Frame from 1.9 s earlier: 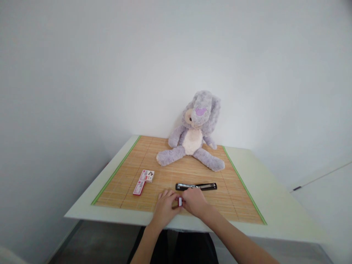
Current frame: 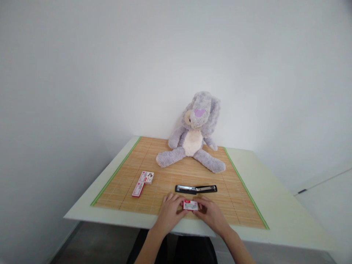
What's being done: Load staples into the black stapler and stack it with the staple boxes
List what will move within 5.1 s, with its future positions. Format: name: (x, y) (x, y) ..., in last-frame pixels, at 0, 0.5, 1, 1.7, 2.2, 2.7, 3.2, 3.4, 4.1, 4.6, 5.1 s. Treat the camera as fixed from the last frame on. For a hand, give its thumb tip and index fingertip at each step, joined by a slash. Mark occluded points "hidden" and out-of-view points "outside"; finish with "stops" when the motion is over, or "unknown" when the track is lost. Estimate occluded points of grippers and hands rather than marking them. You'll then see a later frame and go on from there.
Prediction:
black stapler: (196, 189) (196, 189) (195, 191) (195, 191) (195, 192) (193, 192) (181, 191) (185, 191) (199, 191) (192, 196) (193, 197)
white and red staple box with sliding tray: (190, 205) (189, 205) (189, 205) (189, 205) (189, 205) (189, 205) (189, 205) (189, 205) (176, 197) (185, 202) (185, 204)
silver strip of staples: hidden (191, 205) (184, 192) (185, 193) (186, 192) (186, 192) hidden hidden hidden hidden hidden
left hand: (188, 212)/(188, 202) (180, 195)/(178, 184) (180, 199)/(180, 190) (181, 198)/(180, 190) (180, 198)/(180, 190) (180, 198)/(180, 190) (180, 198)/(180, 188) (179, 196)/(179, 188) (182, 201)/(181, 192) (188, 214)/(187, 197) (162, 187)/(161, 178)
right hand: (196, 211)/(193, 205) (192, 208)/(189, 204) (190, 193)/(188, 193) (190, 193)/(188, 191) (194, 194)/(194, 189) (202, 180)/(202, 182) (179, 196)/(179, 191) (189, 193)/(190, 193) (200, 194)/(203, 196) (194, 212)/(194, 201) (194, 211)/(199, 196)

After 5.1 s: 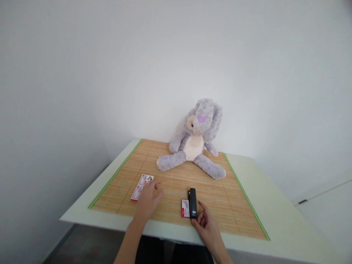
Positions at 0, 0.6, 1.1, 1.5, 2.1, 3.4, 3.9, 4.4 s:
red staple box with white label: (142, 180) (141, 174) (185, 207) (185, 207) (186, 207) hidden hidden hidden
red staple box with white label: (136, 193) (136, 193) (136, 193) (136, 193) (136, 193) hidden (186, 206) (186, 206)
small white staple box with dark picture: (149, 180) (149, 180) (149, 180) (149, 180) (149, 180) (149, 180) (163, 180) (187, 191)
left hand: (162, 191)/(161, 182) (147, 181)/(141, 173) (186, 223)/(182, 195) (190, 221)/(186, 204) (139, 191)/(131, 186) unknown
right hand: (193, 218)/(199, 202) (193, 219)/(198, 203) (194, 220)/(195, 206) (194, 219)/(195, 206) (194, 220)/(196, 204) (192, 219)/(195, 204) (190, 220)/(193, 202) (190, 218)/(191, 206)

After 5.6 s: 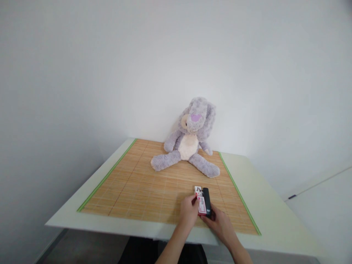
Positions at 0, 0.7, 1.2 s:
black stapler: (207, 201) (224, 200) (224, 199)
red staple box with white label: (202, 205) (219, 202) (218, 202)
small white staple box with dark picture: (198, 191) (214, 189) (214, 189)
left hand: (200, 200)/(202, 196) (217, 198)/(218, 195) (210, 194)/(210, 191)
right hand: (205, 216)/(204, 208) (222, 213)/(223, 209) (224, 211)/(228, 200)

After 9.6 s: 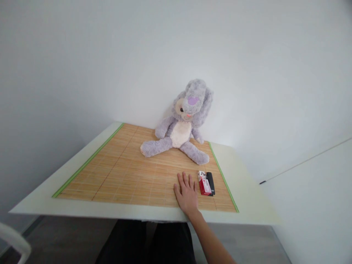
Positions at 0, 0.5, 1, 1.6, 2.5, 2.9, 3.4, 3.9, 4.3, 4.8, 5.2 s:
black stapler: (211, 183) (211, 183) (211, 183) (211, 183) (211, 183) (211, 183) (211, 183) (208, 182) (174, 179) (188, 182) (188, 182)
red staple box with white label: (206, 186) (206, 186) (206, 186) (206, 186) (206, 186) (206, 186) (206, 186) (203, 183) (166, 181) (163, 182) (152, 170)
small white staple box with dark picture: (202, 175) (202, 175) (202, 175) (202, 175) (202, 175) (202, 175) (202, 175) (201, 175) (168, 172) stops
right hand: (177, 185)/(180, 174) (177, 186)/(180, 175) (177, 186)/(179, 174) (177, 186)/(180, 174) (176, 185)/(182, 174) (176, 186)/(182, 174) (180, 184)/(184, 174) (211, 183)/(209, 177) (173, 184)/(176, 174) (187, 185)/(192, 176) (188, 186)/(192, 177)

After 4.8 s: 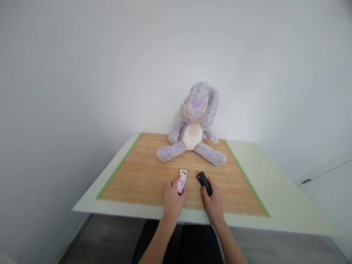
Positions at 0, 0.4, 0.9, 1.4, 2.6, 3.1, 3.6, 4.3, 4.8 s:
black stapler: (205, 183) (205, 184) (205, 184) (205, 184) (195, 181) stops
white and red staple box with sliding tray: hidden (177, 188) (177, 188) hidden (190, 197) stops
red staple box with white label: (180, 185) (169, 173) (160, 196) stops
left hand: (183, 189)/(180, 181) (171, 176)/(169, 170) (164, 200)/(163, 189) (186, 186)/(185, 176) (191, 200)/(187, 184) (188, 204)/(189, 195) (184, 204)/(187, 195) (188, 204)/(185, 188) (191, 204)/(185, 187)
right hand: (204, 187)/(208, 178) (206, 187)/(209, 179) (206, 188)/(209, 179) (206, 189)/(209, 180) (207, 172)/(204, 168) (208, 194)/(204, 196) (197, 204)/(196, 194) (189, 184)/(189, 183) (186, 179)/(186, 180)

